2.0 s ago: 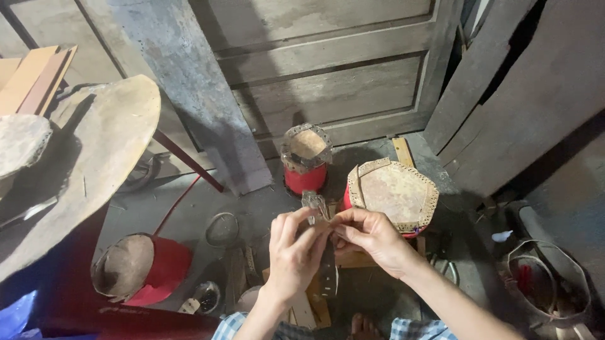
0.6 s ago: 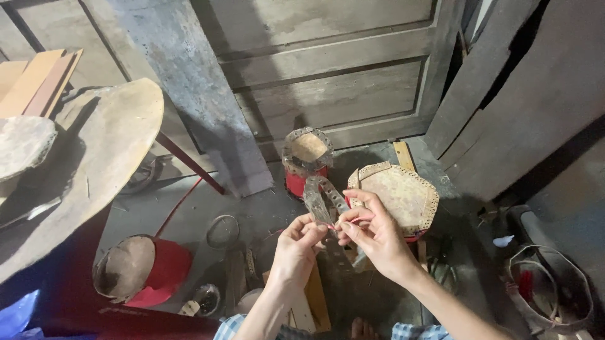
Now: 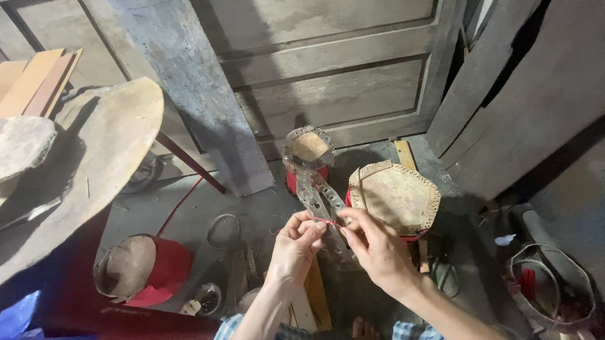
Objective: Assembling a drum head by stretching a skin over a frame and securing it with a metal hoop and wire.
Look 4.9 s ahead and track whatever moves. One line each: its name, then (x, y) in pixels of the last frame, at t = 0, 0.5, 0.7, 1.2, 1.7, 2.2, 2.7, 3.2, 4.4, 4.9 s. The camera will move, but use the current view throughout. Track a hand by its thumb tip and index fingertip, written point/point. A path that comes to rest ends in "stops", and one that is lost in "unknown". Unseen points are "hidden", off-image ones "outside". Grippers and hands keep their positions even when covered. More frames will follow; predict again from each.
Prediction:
perforated grey strip hoop: (325, 213) (337, 218) (336, 239) (332, 225) (334, 226) (335, 241) (337, 239) (333, 222) (337, 240) (337, 248)
short red wire: (327, 222) (333, 230) (338, 231) (337, 231) (335, 233) (334, 237) (335, 235) (338, 234) (328, 242) (334, 244)
left hand: (318, 225)/(315, 214) (328, 237)/(326, 222) (323, 225)/(327, 221) (327, 231)/(324, 214) (323, 238)/(327, 229) (323, 236)/(320, 228) (326, 236)/(328, 230) (332, 243)/(334, 237) (322, 247)/(324, 236) (327, 247)/(326, 238)
right hand: (346, 233)/(340, 213) (351, 239)/(349, 235) (351, 240)/(347, 231) (344, 239)/(345, 233) (344, 241)/(344, 235) (342, 250)/(337, 241) (343, 246)/(343, 240) (340, 239)/(349, 238) (341, 242)/(330, 236) (347, 242)/(346, 238)

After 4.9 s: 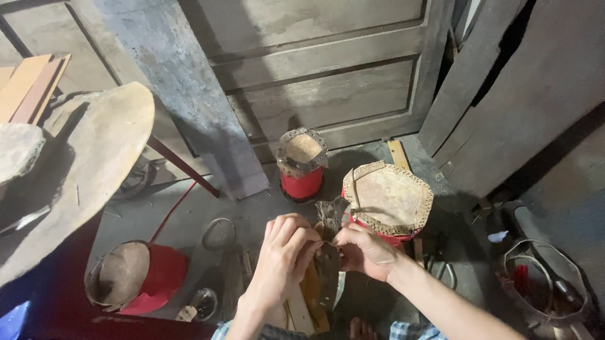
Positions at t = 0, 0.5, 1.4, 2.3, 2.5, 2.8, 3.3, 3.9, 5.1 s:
perforated grey strip hoop: (330, 247) (317, 247) (323, 248) (323, 250) (326, 255) (331, 257) (321, 243) (343, 255) (317, 231)
short red wire: (327, 243) (316, 232) (319, 232) (319, 230) (317, 234) (316, 237) (317, 236) (330, 248) (330, 231)
left hand: (320, 246)/(318, 238) (307, 238)/(304, 234) (309, 235)/(307, 233) (307, 233)/(305, 228) (304, 230)/(304, 227) (301, 225)/(302, 225) (298, 223)/(297, 225) (304, 224)/(304, 226) (325, 242)/(326, 235)
right hand: (340, 241)/(340, 236) (321, 238)/(329, 221) (327, 240)/(331, 236) (325, 244)/(322, 228) (322, 248)/(318, 231) (321, 250)/(316, 229) (326, 254)/(320, 233) (333, 248)/(318, 234) (332, 237)/(331, 240)

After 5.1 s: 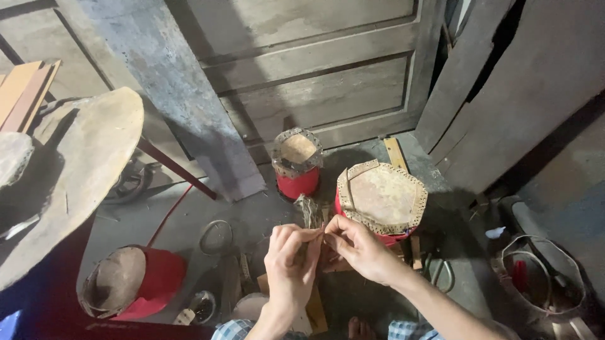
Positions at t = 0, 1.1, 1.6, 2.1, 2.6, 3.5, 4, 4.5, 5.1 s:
perforated grey strip hoop: (310, 231) (318, 237) (323, 256) (326, 255) (321, 257) (322, 253) (337, 261) (330, 255) (325, 222)
left hand: (318, 242)/(318, 236) (320, 250)/(319, 222) (316, 246)/(321, 230) (310, 238)/(313, 234) (305, 231)/(304, 231) (299, 228)/(300, 228) (297, 228)/(300, 227) (300, 230)/(300, 228) (324, 247)/(323, 239)
right hand: (326, 237)/(325, 240) (331, 249)/(330, 248) (330, 247)/(330, 246) (335, 238)/(331, 236) (334, 242)/(332, 241) (329, 236)/(321, 233) (327, 237)/(322, 234) (323, 244)/(324, 245) (330, 245)/(328, 247)

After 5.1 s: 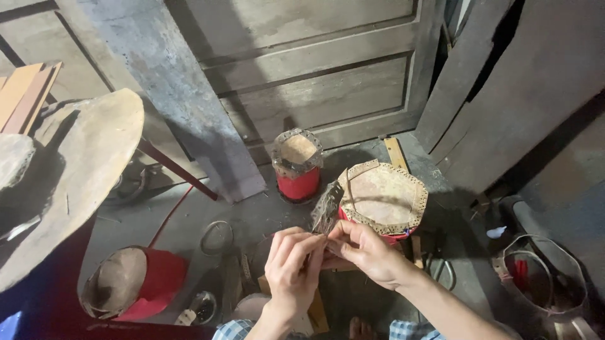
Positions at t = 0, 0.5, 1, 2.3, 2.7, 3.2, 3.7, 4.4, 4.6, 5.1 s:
perforated grey strip hoop: (325, 222) (322, 227) (324, 254) (328, 238) (322, 246) (317, 253) (338, 261) (332, 257) (328, 261) (331, 267)
short red wire: (327, 237) (329, 248) (331, 257) (329, 245) (326, 244) (328, 238) (329, 242) (324, 244) (325, 245) (320, 245)
left hand: (324, 247)/(323, 238) (329, 257)/(332, 242) (323, 261)/(322, 249) (322, 240)/(317, 246) (323, 244)/(314, 248) (323, 246)/(327, 235) (325, 242)/(324, 236) (320, 248)/(320, 244) (320, 244)/(320, 242) (315, 240)/(317, 236)
right hand: (330, 245)/(328, 247) (332, 249)/(333, 245) (331, 262)/(333, 258) (334, 253)/(334, 242) (329, 255)/(324, 243) (333, 244)/(333, 240) (333, 246)/(334, 246) (331, 247)/(330, 243) (332, 247)/(328, 242) (328, 255)/(321, 242)

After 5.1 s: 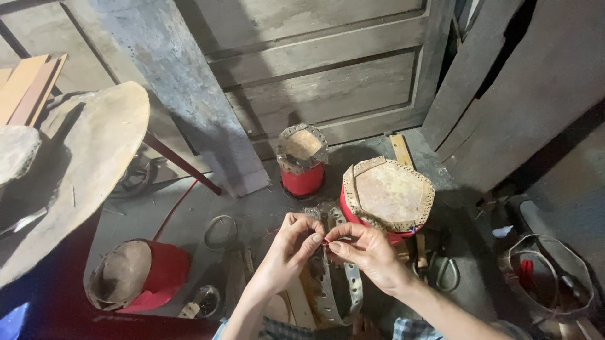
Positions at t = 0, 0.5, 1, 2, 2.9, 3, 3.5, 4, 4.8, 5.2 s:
perforated grey strip hoop: (337, 264) (330, 249) (319, 231) (322, 209) (312, 226) (310, 227) (328, 216) (322, 239) (327, 224) (328, 243)
short red wire: (325, 242) (328, 241) (332, 236) (341, 223) (332, 229) (331, 230) (335, 221) (329, 229) stops
left hand: (321, 236)/(323, 233) (323, 239)/(322, 240) (327, 239)/(328, 233) (330, 238)/(321, 232) (316, 237)/(310, 250) (314, 239)/(307, 254) (317, 232)/(310, 242) (313, 231)/(308, 251) (325, 241)/(319, 236) (325, 235)/(325, 225)
right hand: (333, 252)/(327, 239) (335, 247)/(336, 238) (340, 245)/(337, 235) (356, 225)/(356, 220) (346, 233)/(349, 232) (346, 235)/(348, 234) (347, 229)/(349, 228) (345, 226)/(338, 236) (340, 238)/(330, 227) (339, 222)/(319, 227)

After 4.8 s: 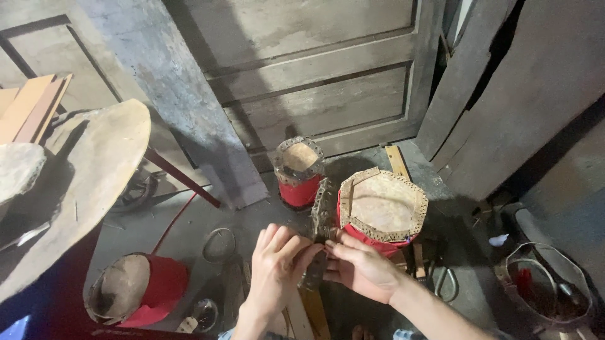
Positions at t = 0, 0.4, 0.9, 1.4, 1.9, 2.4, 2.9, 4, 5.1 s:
perforated grey strip hoop: (320, 234) (320, 253) (319, 250) (331, 261) (322, 249) (330, 243) (316, 248) (296, 222) (307, 227)
short red wire: (325, 246) (324, 241) (321, 240) (318, 244) (318, 246) (323, 245) (308, 259) (289, 236) (302, 244)
left hand: (318, 251)/(312, 246) (317, 245)/(317, 235) (308, 243)/(312, 232) (297, 235)/(306, 239) (302, 235)/(309, 239) (312, 236)/(315, 235) (300, 252)/(310, 252) (302, 241)/(298, 232) (317, 253)/(315, 240)
right hand: (333, 248)/(323, 237) (332, 232)/(312, 238) (333, 235)/(320, 242) (331, 246)/(316, 241) (328, 248)/(312, 241) (332, 233)/(313, 223) (318, 238)/(298, 231) (309, 246)/(313, 243) (329, 249)/(329, 246)

